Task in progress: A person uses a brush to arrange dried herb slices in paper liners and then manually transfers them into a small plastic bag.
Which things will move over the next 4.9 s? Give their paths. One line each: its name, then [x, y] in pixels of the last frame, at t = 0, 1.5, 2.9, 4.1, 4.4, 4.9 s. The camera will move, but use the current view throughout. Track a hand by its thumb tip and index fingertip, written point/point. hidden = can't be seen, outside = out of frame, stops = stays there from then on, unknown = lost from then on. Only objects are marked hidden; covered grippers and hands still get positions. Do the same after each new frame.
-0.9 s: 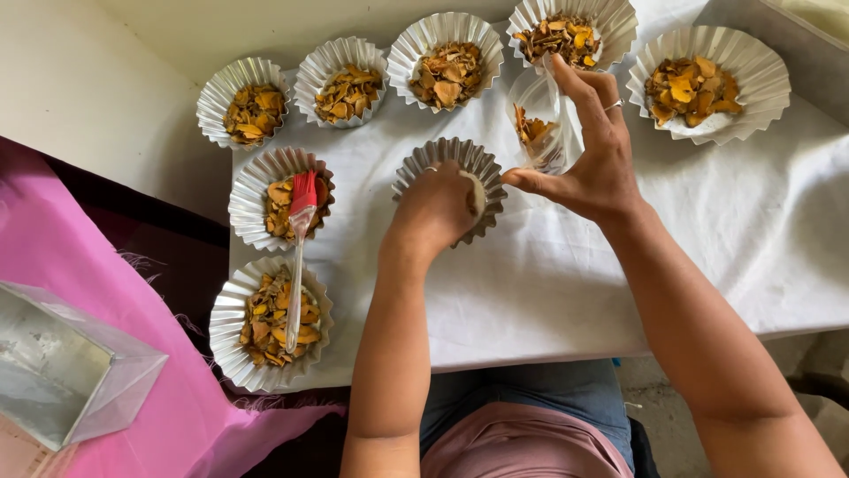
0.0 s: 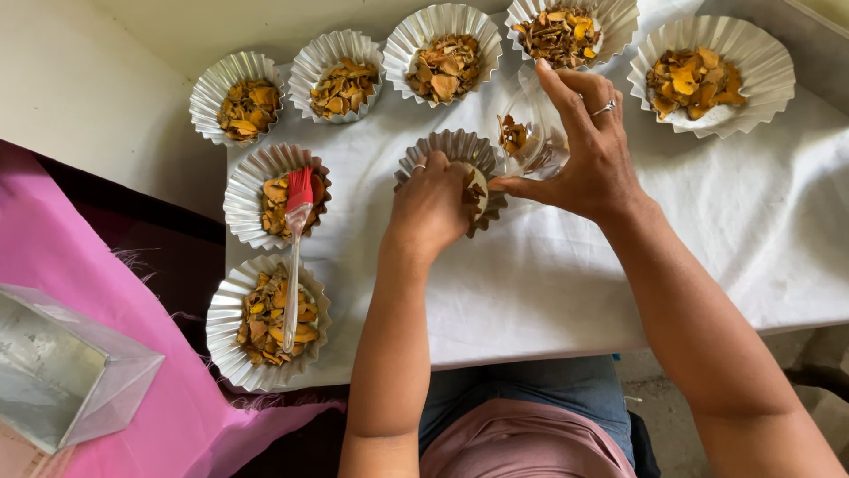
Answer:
small clear plastic bag: [528, 133] [503, 151] [517, 145] stops
bunch of dried herb slices: [474, 197] [464, 211] stops
left hand: [464, 198]/[466, 183] [472, 144]/[475, 124] [447, 150]/[445, 149] [451, 220]/[461, 192] [489, 206]/[477, 197] [460, 178]/[465, 170]
right hand: [492, 187]/[543, 70] [481, 201]/[516, 87] [485, 197]/[528, 83] [488, 198]/[527, 86] stops

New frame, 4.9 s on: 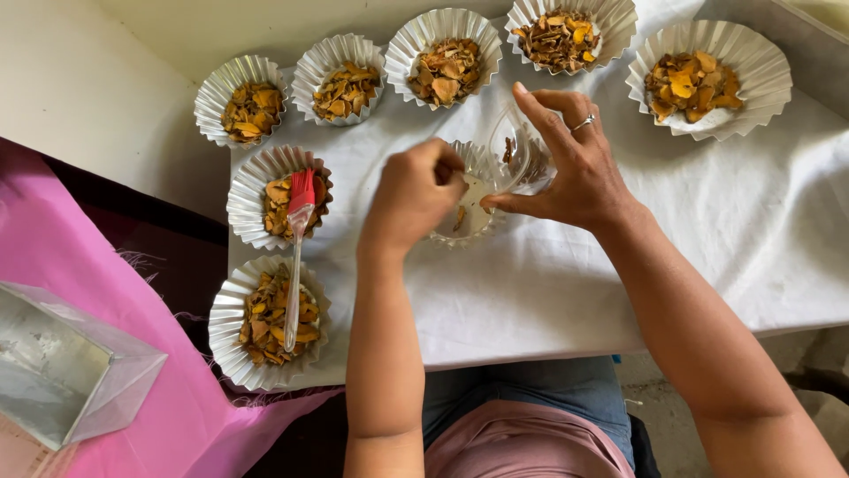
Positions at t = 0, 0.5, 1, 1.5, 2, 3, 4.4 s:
small clear plastic bag: [517, 151] [516, 156] [522, 147] [520, 148] [520, 150] [518, 152] [531, 167]
bunch of dried herb slices: [460, 215] [460, 215] hidden hidden hidden hidden [536, 172]
left hand: [461, 181]/[465, 172] [450, 136]/[453, 136] [451, 219]/[454, 216] [450, 211]/[451, 202] [450, 216]/[452, 200] [464, 219]/[465, 197] [512, 182]/[517, 163]
right hand: [486, 203]/[522, 92] [484, 209]/[519, 95] [485, 201]/[524, 89] [484, 202]/[526, 89] [486, 203]/[525, 90] [486, 204]/[522, 95] [494, 236]/[539, 97]

